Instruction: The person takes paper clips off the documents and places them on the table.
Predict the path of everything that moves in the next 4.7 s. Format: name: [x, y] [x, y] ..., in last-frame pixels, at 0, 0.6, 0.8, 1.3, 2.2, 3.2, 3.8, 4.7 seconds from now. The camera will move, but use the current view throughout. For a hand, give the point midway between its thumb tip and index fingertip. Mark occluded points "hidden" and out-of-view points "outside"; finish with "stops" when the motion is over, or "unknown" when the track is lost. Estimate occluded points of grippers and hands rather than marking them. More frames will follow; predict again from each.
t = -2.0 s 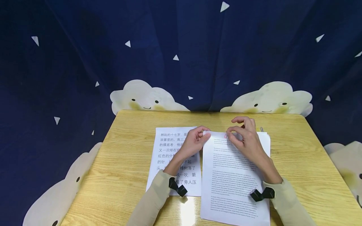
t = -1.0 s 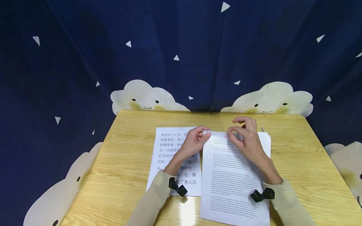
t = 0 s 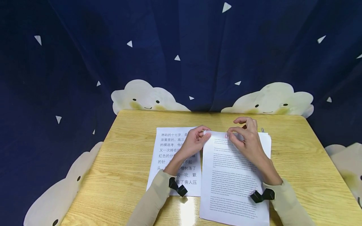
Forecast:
stack of white English-text pages: [235, 176] [235, 176] [235, 176] [235, 176] [234, 175] [230, 173] stops
pink paper clip: [227, 135] [227, 135] [226, 135] [227, 135] [226, 134] [234, 129] [237, 129] [246, 128]
right hand: [230, 133] [231, 133] [231, 133] [230, 132] [231, 132] [237, 128] [242, 128] [250, 126]

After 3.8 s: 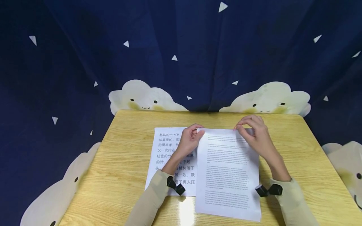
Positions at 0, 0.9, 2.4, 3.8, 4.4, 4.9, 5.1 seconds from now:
pink paper clip: [235, 129] [244, 128] [255, 125] [261, 130] [262, 134] [262, 136] [262, 137]
right hand: [239, 128] [247, 126] [259, 122] [263, 128] [265, 132] stops

